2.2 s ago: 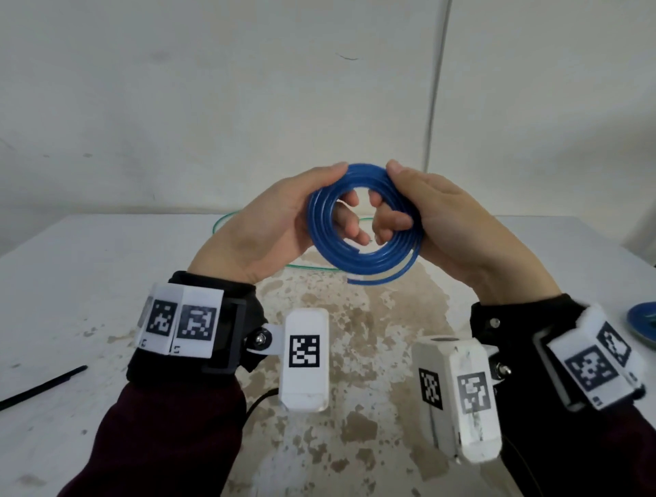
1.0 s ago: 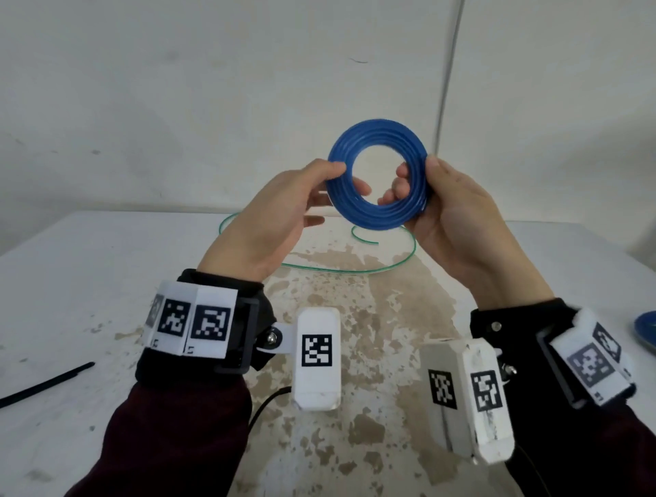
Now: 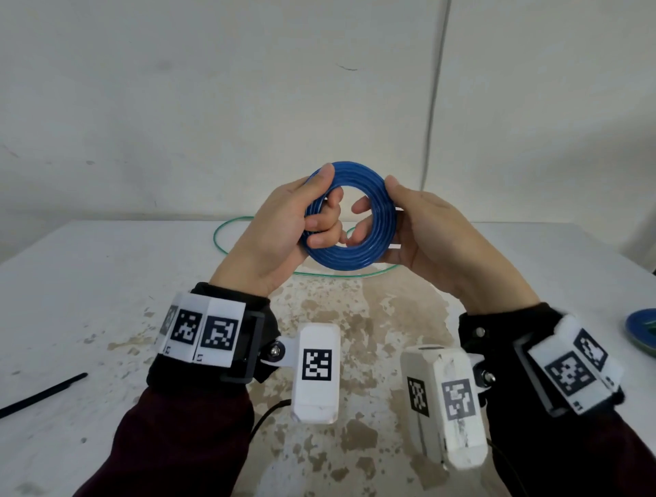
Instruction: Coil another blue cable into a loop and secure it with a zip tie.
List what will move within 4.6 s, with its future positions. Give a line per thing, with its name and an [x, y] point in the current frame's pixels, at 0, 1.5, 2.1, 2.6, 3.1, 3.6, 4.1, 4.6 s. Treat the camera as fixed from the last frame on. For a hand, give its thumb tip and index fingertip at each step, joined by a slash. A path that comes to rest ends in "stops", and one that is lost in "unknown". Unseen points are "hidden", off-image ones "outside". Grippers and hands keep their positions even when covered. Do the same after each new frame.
blue cable coil: [348, 216] [111, 382] [103, 400] [138, 351] [343, 295] [394, 284] [388, 286] [379, 265]
black zip tie: [43, 394] [43, 394] [32, 383] [35, 287] [281, 210] [342, 217] [340, 231] [380, 253]
left hand: [330, 169]/[335, 206] [8, 405]/[17, 397] [27, 392]/[36, 382] [45, 310]/[57, 308] [292, 227]/[278, 182] [326, 191]/[322, 191] [318, 198]/[313, 198] [363, 203]/[373, 227]
right hand: [385, 179]/[357, 211] [129, 301]/[117, 361] [116, 316]/[109, 378] [152, 270]/[145, 329] [337, 227]/[347, 277] [389, 223]/[398, 268] [383, 226]/[392, 272] [381, 205]/[396, 252]

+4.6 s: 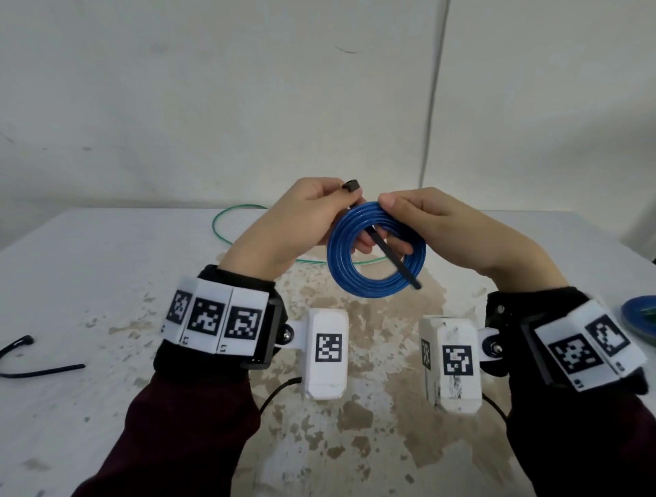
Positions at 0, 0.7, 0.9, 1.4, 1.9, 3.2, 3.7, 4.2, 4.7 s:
blue cable coil: [376, 250] [376, 241] [373, 243] [370, 246] [360, 239] stops
black zip tie: [377, 238] [379, 231] [371, 239] [372, 228] [361, 218] [363, 211] stops
left hand: [361, 187]/[370, 212] [364, 189]/[374, 209] [366, 189]/[376, 212] [363, 191]/[374, 212] [353, 185]/[361, 206] [342, 180]/[364, 179] [345, 178]/[367, 177] [346, 181]/[365, 184] [348, 183]/[367, 186]
right hand: [378, 189]/[393, 237] [382, 180]/[363, 214] [376, 185]/[365, 224] [376, 184]/[371, 226] [373, 199]/[359, 171] [361, 192]/[367, 221] [367, 187]/[371, 216] stops

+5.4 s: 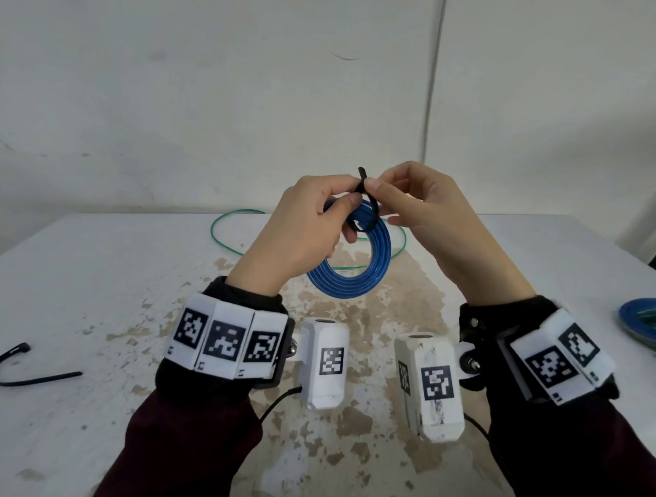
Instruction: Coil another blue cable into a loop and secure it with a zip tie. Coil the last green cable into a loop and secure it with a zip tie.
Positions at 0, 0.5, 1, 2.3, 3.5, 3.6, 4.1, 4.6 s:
blue cable coil: [348, 249] [365, 267] [370, 266] [349, 261] [654, 303] outside outside outside
black zip tie: [373, 203] [395, 215] [390, 198] [385, 171] outside outside outside outside
left hand: [353, 190]/[380, 199] [383, 214]/[405, 222] [381, 203]/[404, 218] [374, 193]/[380, 218] [504, 247]/[533, 255] [528, 267]/[557, 273] [513, 304]/[528, 309] [509, 309]/[523, 314]
right hand: [367, 181]/[374, 196] [385, 182]/[386, 194] [388, 179]/[386, 200] [367, 185]/[387, 198] outside outside outside outside

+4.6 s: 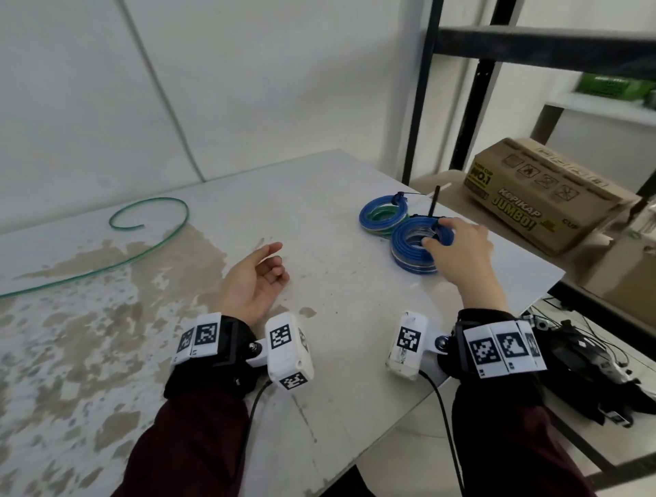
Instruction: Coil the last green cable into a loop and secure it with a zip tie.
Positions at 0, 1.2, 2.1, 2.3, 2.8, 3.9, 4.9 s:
blue cable coil: [421, 240] [365, 247] stops
green cable: [100, 270] [55, 288] [52, 263] [21, 260] outside outside outside
left hand: [272, 247]/[281, 248] [98, 293]/[108, 289] [14, 199]/[35, 233] [27, 197]/[37, 215] outside outside/[10, 213] outside
right hand: [426, 236]/[439, 219] [182, 219]/[176, 225] [106, 157]/[68, 165] [13, 154]/[31, 184] outside [2, 159]/[30, 208] outside

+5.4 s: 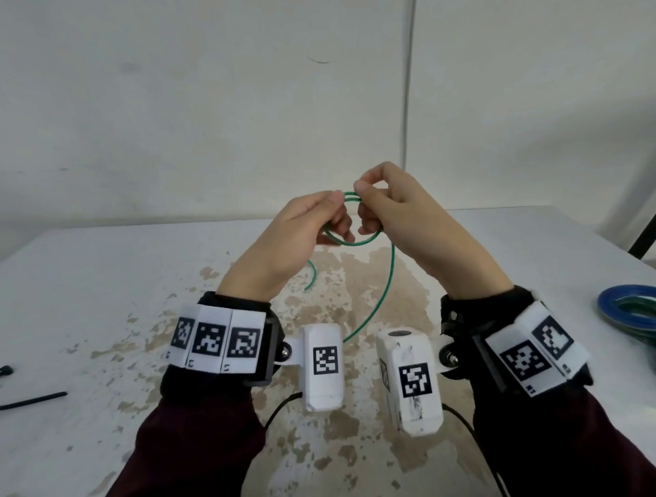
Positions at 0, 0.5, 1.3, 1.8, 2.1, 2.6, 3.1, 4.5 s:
green cable: [364, 239] [361, 248] [358, 254] [338, 228] [336, 223] [328, 211] [315, 214] [337, 253]
left hand: [342, 189]/[339, 226] [336, 199]/[345, 228] [334, 191]/[345, 221] [316, 172]/[321, 204] [312, 164]/[319, 198] [295, 157]/[308, 188] [290, 158]/[295, 193] [334, 191]/[333, 236]
right hand: [355, 182]/[352, 195] [340, 194]/[341, 227] [343, 191]/[348, 227] [342, 185]/[333, 219] [348, 179]/[331, 212] [342, 184]/[331, 200] [326, 187]/[305, 205] [339, 193]/[342, 232]

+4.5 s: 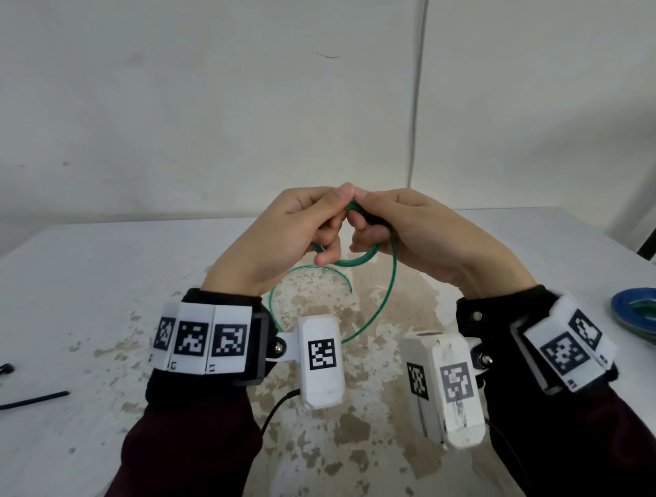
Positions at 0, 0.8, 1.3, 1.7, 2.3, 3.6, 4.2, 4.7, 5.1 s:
green cable: [352, 251] [348, 213] [348, 242] [348, 234] [343, 218] [337, 210] [326, 191] [351, 245] [349, 235]
left hand: [349, 187]/[347, 234] [319, 156]/[323, 194] [341, 175]/[329, 220] [337, 173]/[333, 217] [323, 160]/[323, 203] [319, 155]/[312, 196] [288, 135]/[301, 180] [350, 185]/[346, 230] [343, 177]/[339, 218]
right hand: [353, 189]/[357, 230] [369, 175]/[351, 201] [353, 181]/[359, 218] [355, 178]/[354, 214] [359, 173]/[352, 207] [353, 183]/[332, 198] [353, 173]/[316, 200] [354, 188]/[358, 230] [356, 176]/[360, 216]

